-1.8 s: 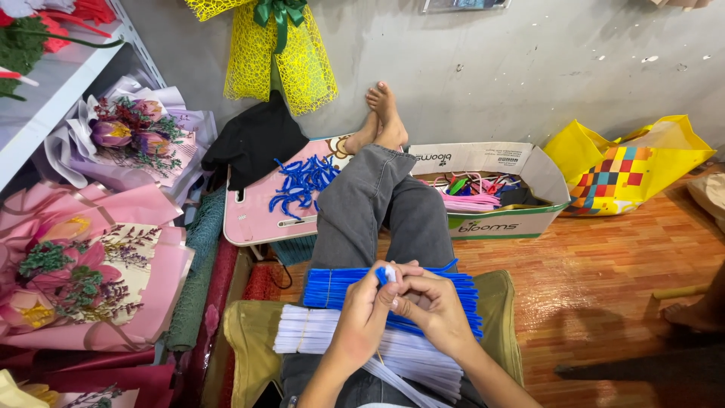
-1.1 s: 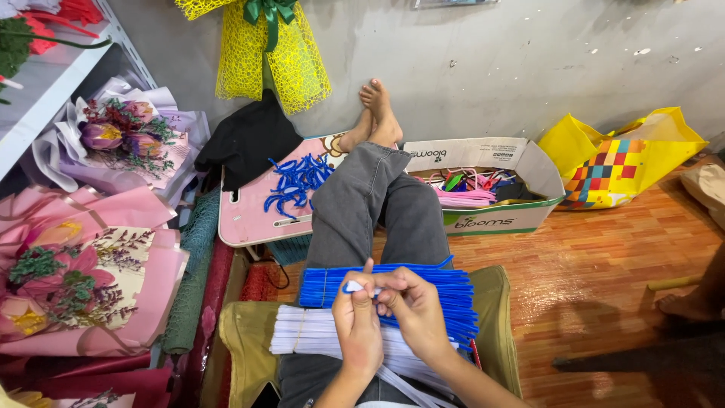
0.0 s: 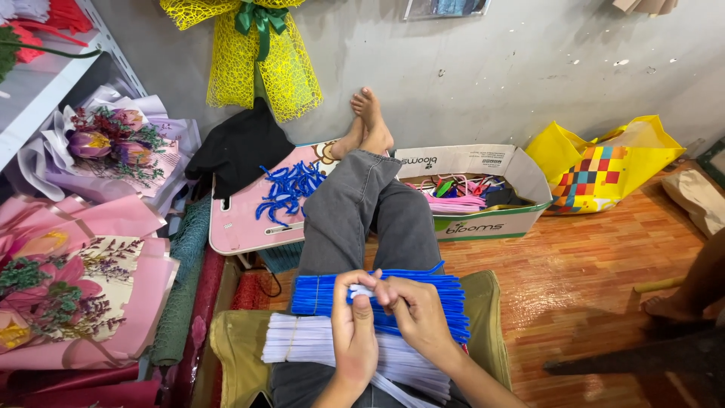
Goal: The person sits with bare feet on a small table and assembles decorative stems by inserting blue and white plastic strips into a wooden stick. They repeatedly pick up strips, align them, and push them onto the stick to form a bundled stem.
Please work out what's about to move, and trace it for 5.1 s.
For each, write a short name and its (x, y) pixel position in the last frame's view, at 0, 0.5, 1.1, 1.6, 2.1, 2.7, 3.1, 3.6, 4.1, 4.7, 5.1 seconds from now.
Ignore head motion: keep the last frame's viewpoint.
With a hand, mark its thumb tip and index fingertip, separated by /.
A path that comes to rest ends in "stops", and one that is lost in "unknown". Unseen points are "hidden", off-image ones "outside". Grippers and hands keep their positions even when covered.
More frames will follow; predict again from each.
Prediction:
bunch of short blue and white pipe cleaners: (361, 292) hidden hidden (306, 289) (351, 291) (354, 307) (375, 309) (362, 281) (373, 273) (377, 281) (380, 283)
left hand: (360, 295)/(376, 288) (315, 299)/(341, 318) (311, 300)/(335, 315) (302, 285)/(328, 307) (335, 274)/(356, 266) (334, 275)/(340, 302) (325, 278)/(342, 305) (366, 293)/(364, 251) (381, 283)/(379, 271) (364, 275)/(386, 268) (365, 273)/(386, 269)
right hand: (386, 289)/(390, 311) (375, 307)/(372, 324) (363, 320)/(370, 326) (381, 324)/(382, 336) (372, 304)/(370, 309) (373, 308)/(378, 327) (366, 315)/(375, 320) (382, 298)/(380, 323) (388, 291)/(388, 286) (397, 284)/(394, 276) (401, 284)/(395, 275)

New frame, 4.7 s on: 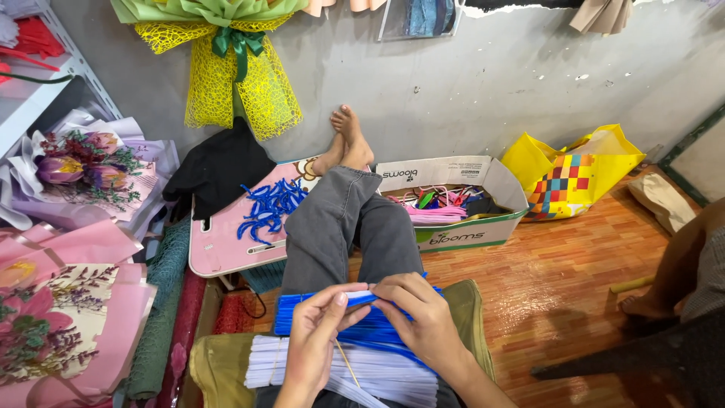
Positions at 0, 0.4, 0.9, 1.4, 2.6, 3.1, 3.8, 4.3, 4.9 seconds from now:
bunch of short blue and white pipe cleaners: (358, 298) (361, 299) (352, 297) (348, 295) (327, 284) (362, 313) (368, 312) (359, 302) (227, 307)
long blue pipe cleaner: hidden hidden hidden hidden (407, 281) (395, 355) (407, 323) (395, 315) (289, 281)
left hand: (344, 292)/(366, 284) (346, 290)/(367, 285) (358, 291)/(370, 289) (364, 298)/(368, 289) (333, 285)/(335, 282) (361, 306)/(366, 306) (376, 320)/(387, 309) (369, 306)/(376, 299) (216, 305)/(243, 291)
right hand: (377, 300)/(375, 292) (381, 300)/(375, 291) (372, 306)/(369, 294) (372, 301)/(373, 297) (377, 283)/(380, 287) (414, 344)/(405, 344) (378, 338)/(392, 328) (373, 330)/(376, 318) (346, 325)/(320, 308)

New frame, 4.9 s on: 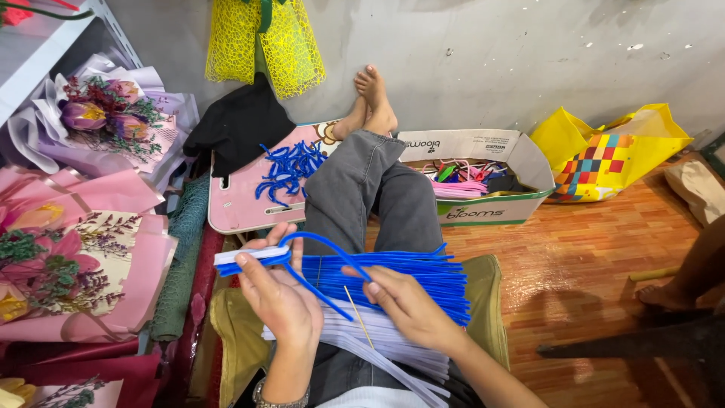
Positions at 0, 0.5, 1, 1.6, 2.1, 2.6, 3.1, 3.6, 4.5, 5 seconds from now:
bunch of short blue and white pipe cleaners: (249, 260) (242, 268) (246, 268) (275, 251) (228, 266) (227, 266) (232, 219) (301, 231) (353, 237) (344, 244)
long blue pipe cleaner: (312, 238) (306, 241) (308, 243) (332, 273) (327, 286) (326, 286) (325, 275) (370, 301) (422, 326) (433, 291)
left hand: (239, 256)/(265, 245) (232, 267)/(256, 255) (237, 268)/(262, 253) (269, 246)/(294, 246) (219, 260)/(248, 261) (220, 261)/(250, 262) (233, 213)/(257, 224) (291, 220)/(315, 231) (375, 254)/(383, 254) (368, 250)/(371, 245)
right hand: (369, 286)/(341, 268) (352, 295)/(357, 295) (349, 300)/(353, 295) (368, 306)/(370, 315) (377, 291)/(361, 286) (371, 304)/(362, 298) (378, 303)/(388, 317) (366, 273)/(351, 274) (385, 278)/(379, 274) (382, 266)/(385, 264)

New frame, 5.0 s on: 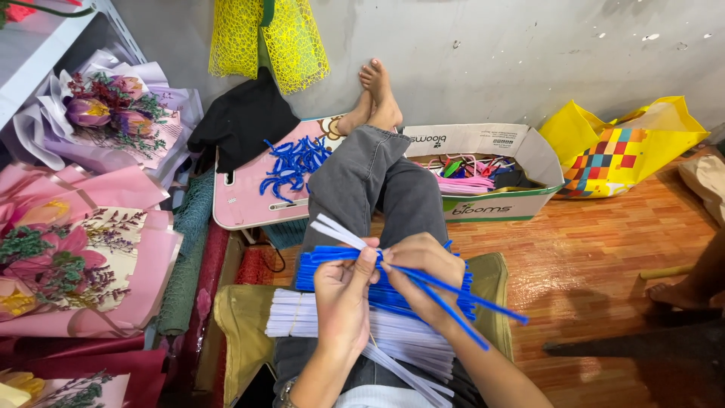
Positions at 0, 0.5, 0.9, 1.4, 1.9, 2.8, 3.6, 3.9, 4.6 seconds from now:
bunch of short blue and white pipe cleaners: (346, 244) (392, 282) (330, 241) (350, 247) (344, 250) (364, 222) (389, 226) (378, 234) (403, 249)
long blue pipe cleaner: (436, 292) (364, 222) (395, 222) (405, 228) (404, 279) (344, 259) (343, 261) (327, 262) (346, 260)
left hand: (371, 250)/(374, 245) (373, 261)/(389, 258) (357, 237)/(351, 238) (375, 250)/(374, 247) (374, 247)/(370, 242) (378, 240)/(383, 224) (378, 247)/(378, 246) (370, 246)/(372, 246) (395, 256)/(395, 254)
right hand: (384, 267)/(387, 265) (388, 252)/(389, 241) (402, 255)/(408, 255) (402, 270)/(381, 269) (377, 257)/(382, 259) (377, 241)/(380, 241) (403, 237)/(423, 219) (399, 255)/(411, 242) (421, 245)/(417, 235)

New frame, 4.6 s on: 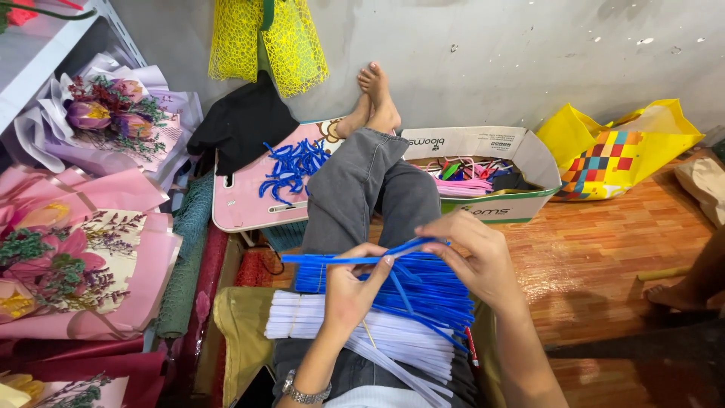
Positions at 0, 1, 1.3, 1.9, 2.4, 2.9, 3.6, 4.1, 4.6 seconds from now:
bunch of short blue and white pipe cleaners: (402, 249) (418, 267) (421, 284) (376, 231) (372, 230) (333, 220) (368, 256) (374, 270) (374, 248)
long blue pipe cleaner: (346, 261) (359, 252) (380, 269) (316, 259) (320, 266) (277, 262) (355, 206) (423, 245) (420, 235)
thin wooden stick: (368, 331) (368, 331) (368, 331) (368, 331) (368, 331) (368, 331) (436, 206) (458, 214) (466, 199)
left hand: (394, 257)/(395, 255) (399, 272)/(399, 275) (414, 286)/(412, 287) (372, 242)/(373, 246) (377, 243)/(377, 252) (333, 235)/(325, 241) (350, 246)/(354, 254) (378, 269)/(378, 261) (358, 254)/(371, 240)
right hand: (420, 245)/(416, 235) (422, 278)/(416, 260) (424, 253)/(426, 258) (399, 264)/(397, 249) (422, 234)/(398, 240) (393, 272)/(388, 280) (448, 214)/(432, 209) (474, 228)/(470, 212) (473, 215)/(460, 209)

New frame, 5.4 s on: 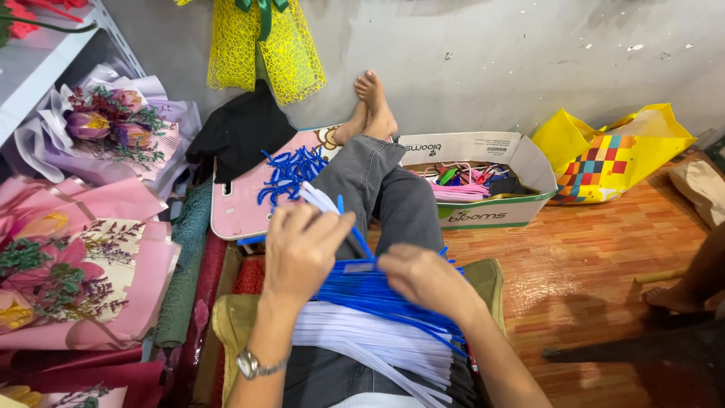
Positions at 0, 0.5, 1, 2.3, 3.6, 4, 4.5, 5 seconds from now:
bunch of short blue and white pipe cleaners: (325, 210) (373, 254) (354, 229) (379, 230) (377, 226) (377, 217) (377, 217) (383, 225)
long blue pipe cleaner: (362, 246) (411, 231) (401, 229) (420, 269) (431, 230) (423, 254) (429, 232) (430, 237)
thin wooden stick: (448, 199) (442, 195) (418, 202) (423, 280) (445, 214) (424, 261) (429, 240) (433, 221)
left hand: (335, 220)/(351, 220) (372, 253)/(377, 258) (374, 237)/(380, 242) (402, 239)/(431, 229) (416, 242)/(423, 225) (415, 229)/(437, 218) (412, 226)/(431, 215) (419, 233)/(424, 216)
right hand: (389, 275)/(381, 268) (453, 212)/(447, 210) (429, 217)/(430, 221) (435, 270)/(434, 282) (464, 226)/(460, 223) (452, 256)/(444, 260) (454, 244)/(445, 247) (442, 231)/(442, 233)

